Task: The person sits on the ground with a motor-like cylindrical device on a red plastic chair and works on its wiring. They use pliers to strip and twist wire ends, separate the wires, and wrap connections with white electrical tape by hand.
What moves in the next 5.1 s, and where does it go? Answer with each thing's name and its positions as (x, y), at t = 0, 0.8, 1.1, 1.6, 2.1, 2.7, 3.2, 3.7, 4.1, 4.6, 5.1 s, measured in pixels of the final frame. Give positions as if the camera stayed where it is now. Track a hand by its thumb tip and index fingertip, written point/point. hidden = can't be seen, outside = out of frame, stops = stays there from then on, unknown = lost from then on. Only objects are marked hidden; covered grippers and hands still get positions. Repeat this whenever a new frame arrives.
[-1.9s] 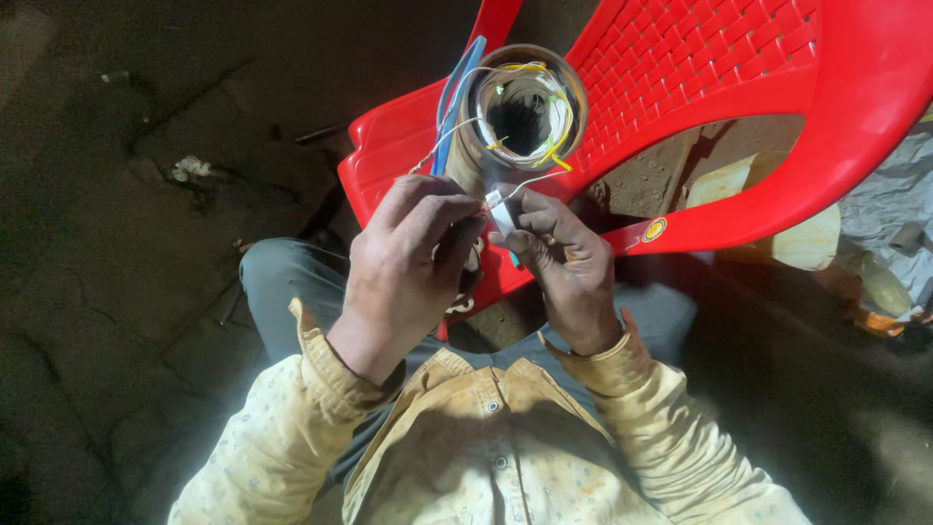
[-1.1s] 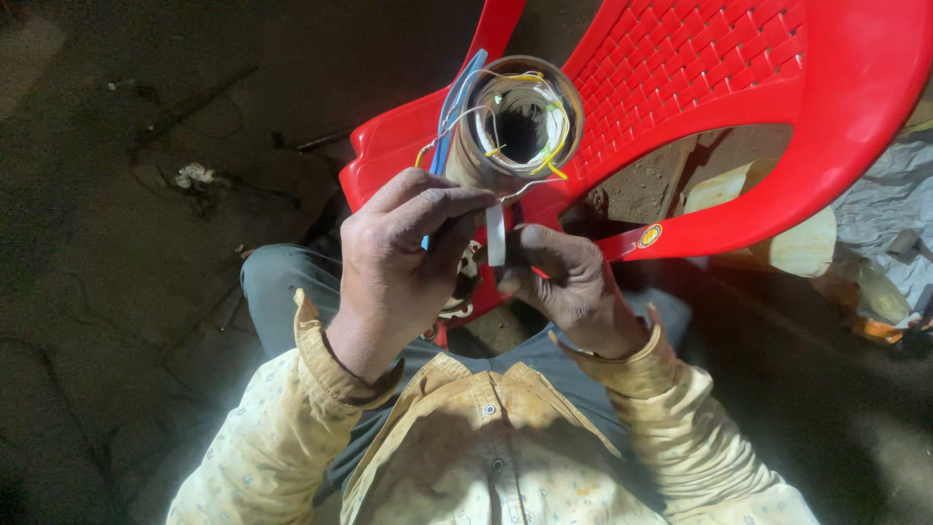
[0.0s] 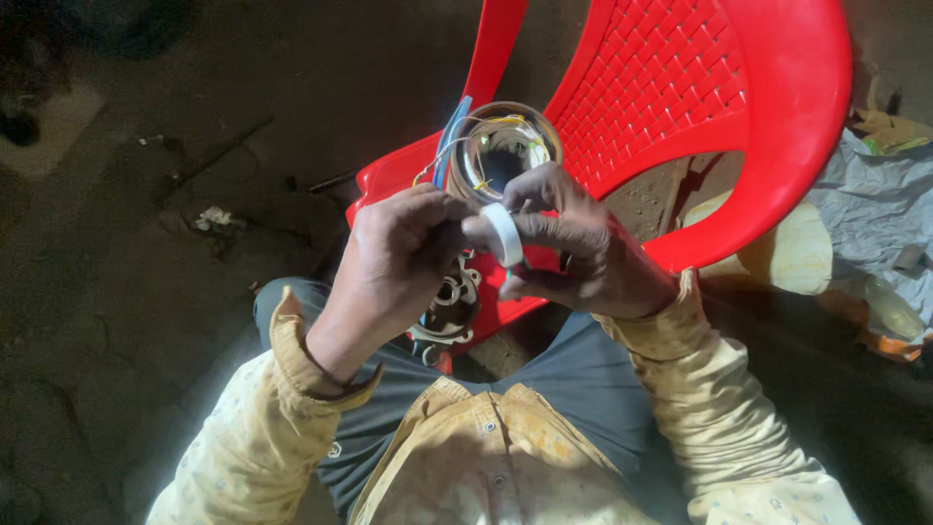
white electrical tape roll: (501, 235) (511, 176) (510, 234) (514, 226) (520, 225) (529, 203) (528, 219) (465, 179) (518, 223) (458, 187) (470, 180)
left hand: (469, 233)/(471, 223) (483, 247)/(501, 221) (479, 240)/(494, 207) (481, 241)/(497, 205) (482, 232)/(497, 206) (489, 234)/(505, 208) (497, 235)/(503, 198) (487, 189)/(465, 198) (505, 254)/(500, 213) (492, 187)/(464, 169) (492, 195)/(470, 201)
right hand: (499, 278)/(489, 228) (502, 202)/(492, 196) (516, 192)/(516, 186) (517, 186)/(516, 179) (524, 242)/(520, 218) (521, 239)/(520, 200) (522, 213)/(525, 193) (513, 212)/(512, 199) (523, 216)/(521, 195) (513, 211)/(507, 195) (519, 214)/(516, 201)

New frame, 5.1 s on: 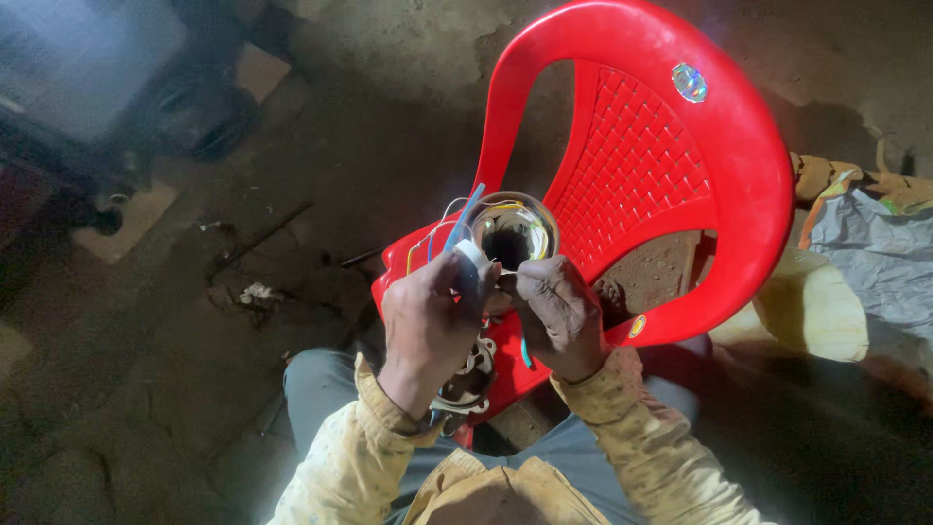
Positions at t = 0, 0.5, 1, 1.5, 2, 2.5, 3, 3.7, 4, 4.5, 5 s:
white electrical tape roll: (471, 260) (503, 307) (461, 269) (490, 287) (522, 307) (635, 156) (487, 207) (613, 202) (452, 439) (523, 281) (497, 309)
white lead wire with long yellow sleeve: (507, 273) (501, 269) (499, 275) (500, 276) (487, 278) (517, 314) (531, 355) (500, 356) stops
white lead wire with yellow sleeve: (442, 226) (442, 226) (442, 226) (442, 226) (442, 226) (442, 226) (434, 277) (498, 268) (474, 264) (456, 279) (468, 285)
left hand: (491, 272)/(472, 278) (495, 331)/(485, 294) (478, 259)/(458, 254) (478, 291)/(469, 268) (488, 312)/(499, 291) (499, 327)/(507, 308) (511, 373)/(518, 351) (467, 312)/(469, 286) (462, 296)/(458, 281) (450, 292)/(448, 277) (464, 312)/(465, 300)
right hand: (518, 287)/(514, 277) (523, 293)/(507, 270) (513, 292)/(504, 281) (512, 297)/(503, 279) (505, 346)/(505, 295) (581, 177)/(571, 174) (518, 222)/(483, 224) (627, 232)/(586, 239) (470, 472)/(464, 447) (523, 319)/(515, 307) (501, 336)/(506, 327)

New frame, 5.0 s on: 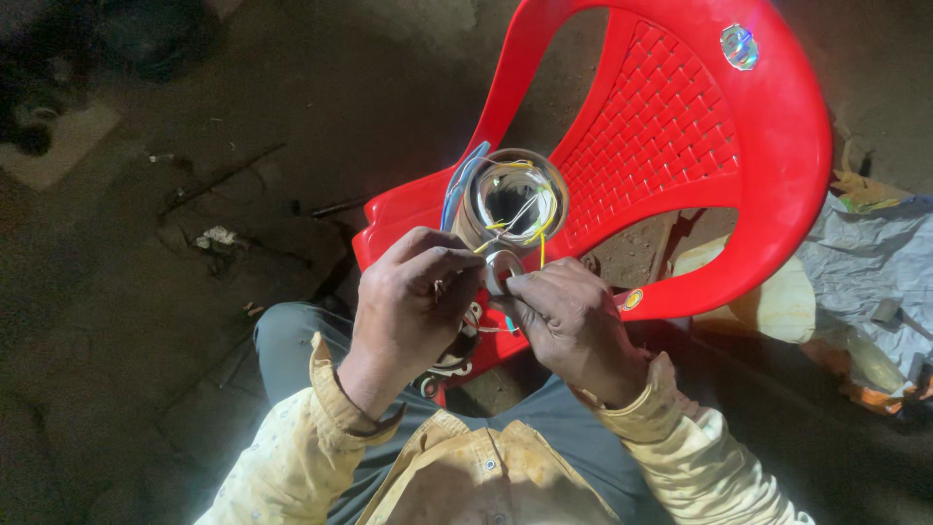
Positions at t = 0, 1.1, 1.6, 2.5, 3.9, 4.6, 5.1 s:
white electrical tape roll: (503, 273) (487, 258) (496, 212) (506, 264) (509, 216) (504, 232) (501, 238)
white lead wire with yellow sleeve: (485, 245) (487, 236) (496, 248) (498, 235) (509, 250) hidden hidden
left hand: (472, 274)/(475, 262) (461, 261)/(471, 241) (480, 264)/(482, 248) (475, 263)/(480, 238) (480, 273)/(490, 249) (480, 261)/(491, 227) (477, 263)/(489, 232)
right hand: (505, 301)/(511, 292) (494, 276)/(485, 272) (490, 226)/(503, 224) (504, 256)/(512, 237) (503, 231)/(492, 219) (510, 199)/(514, 219) (501, 206)/(509, 229)

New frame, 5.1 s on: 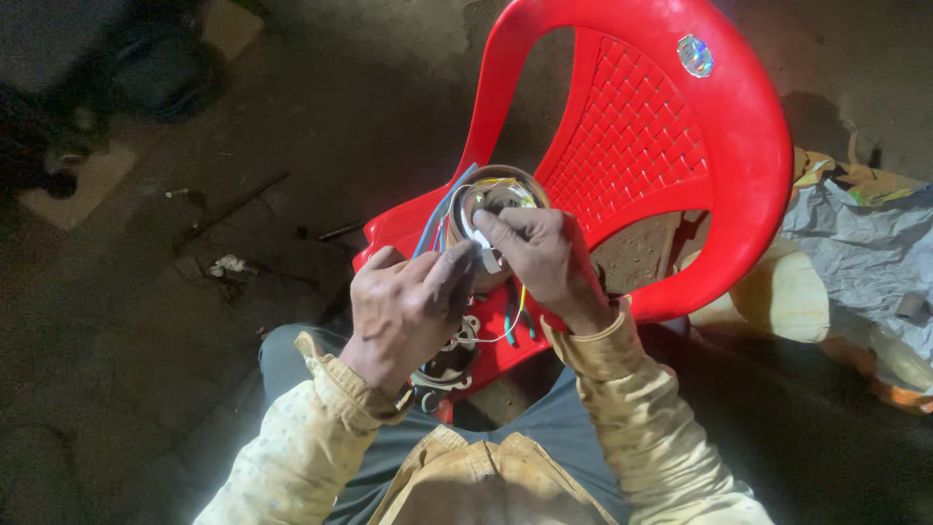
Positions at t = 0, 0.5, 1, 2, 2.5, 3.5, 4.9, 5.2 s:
white electrical tape roll: (487, 251) (488, 247) (499, 268) (452, 224) (478, 278) (451, 232) (441, 238) (425, 249)
left hand: (462, 277)/(472, 246) (464, 282)/(473, 249) (472, 290)/(470, 257) (467, 237)/(452, 225) (469, 304)/(450, 262) (461, 254)/(448, 247) (460, 262)/(444, 255) (452, 247)/(420, 222)
right hand: (484, 220)/(494, 242) (486, 222)/(492, 234) (487, 261)/(496, 239) (491, 252)/(491, 245) (489, 262)/(480, 242) (489, 262)/(480, 248) (494, 270)/(483, 251) (487, 268)/(472, 250)

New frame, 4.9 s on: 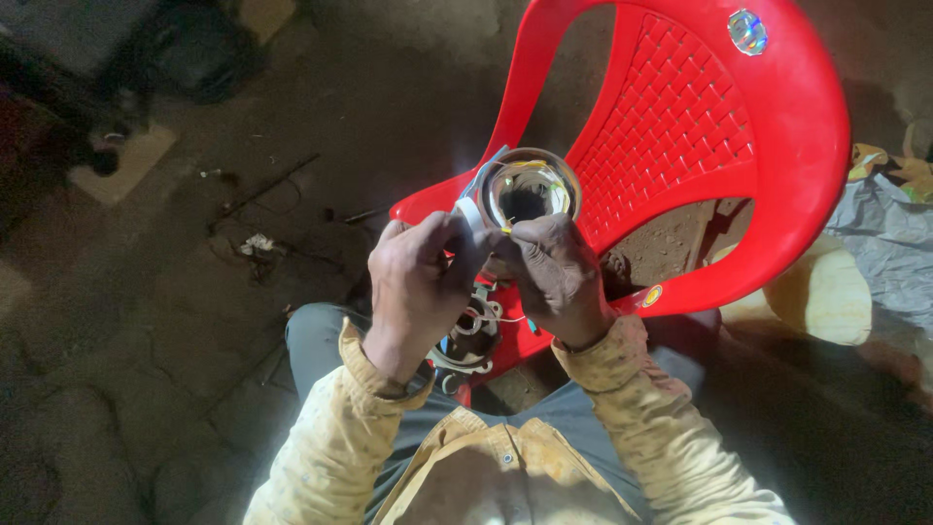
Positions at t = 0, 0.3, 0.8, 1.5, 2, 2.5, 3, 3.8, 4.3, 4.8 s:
white electrical tape roll: (468, 220) (452, 230) (482, 242) (529, 262) (556, 215) (540, 197) (575, 134) (534, 213) (488, 233) (472, 218)
white lead wire with yellow sleeve: (497, 230) (488, 228) (501, 231) (494, 233) (503, 243) (533, 300) (528, 279) stops
white lead wire joined to red wire: (488, 163) (488, 163) (488, 163) (488, 163) (488, 163) (488, 163) (506, 213) (478, 194) (464, 235) (463, 212)
left hand: (486, 244)/(470, 237) (479, 229)/(447, 203) (476, 249)/(475, 222) (492, 265)/(490, 261) (507, 285)/(514, 273) (493, 339)/(505, 319) (499, 260)/(484, 234) (459, 237)/(456, 214) (464, 244)/(465, 227) (456, 236)/(443, 202)
right hand: (520, 255)/(509, 235) (512, 252)/(499, 234) (508, 264)/(503, 246) (497, 306)/(493, 253) (554, 188)/(548, 182) (534, 208)/(509, 216) (621, 140)/(579, 135) (531, 242)/(512, 234) (490, 256)/(494, 246) (484, 225)/(489, 236)

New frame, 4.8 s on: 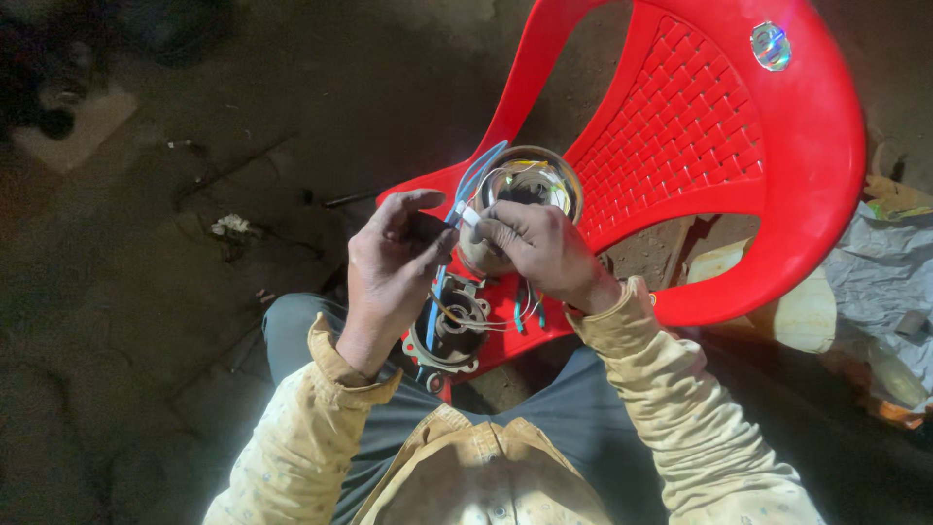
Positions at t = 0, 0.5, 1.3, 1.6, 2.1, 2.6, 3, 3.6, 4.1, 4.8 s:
white electrical tape roll: (469, 217) (465, 224) (478, 180) (493, 228) (499, 177) (501, 197) (510, 173) (505, 173) (511, 172) (509, 201)
white lead wire joined to red wire: (464, 213) (456, 213) (481, 206) (489, 205) (504, 202) (517, 204) (510, 207) (506, 201) (502, 201) (496, 201)
left hand: (452, 236)/(440, 199) (443, 234)/(446, 204) (467, 221)/(465, 201) (477, 220)/(478, 206) (476, 230)/(480, 205) (484, 235)/(486, 203) (489, 229)/(493, 208) (490, 228)/(492, 203) (494, 223)/(495, 207) (489, 216)/(492, 193)
right hand: (482, 225)/(485, 236) (473, 228)/(471, 231) (480, 184)/(482, 182) (496, 240)/(494, 208) (499, 185)/(498, 174) (499, 169)/(505, 175) (494, 190)/(494, 181) (497, 180)/(497, 182) (496, 186)/(495, 185) (505, 156)/(512, 186)

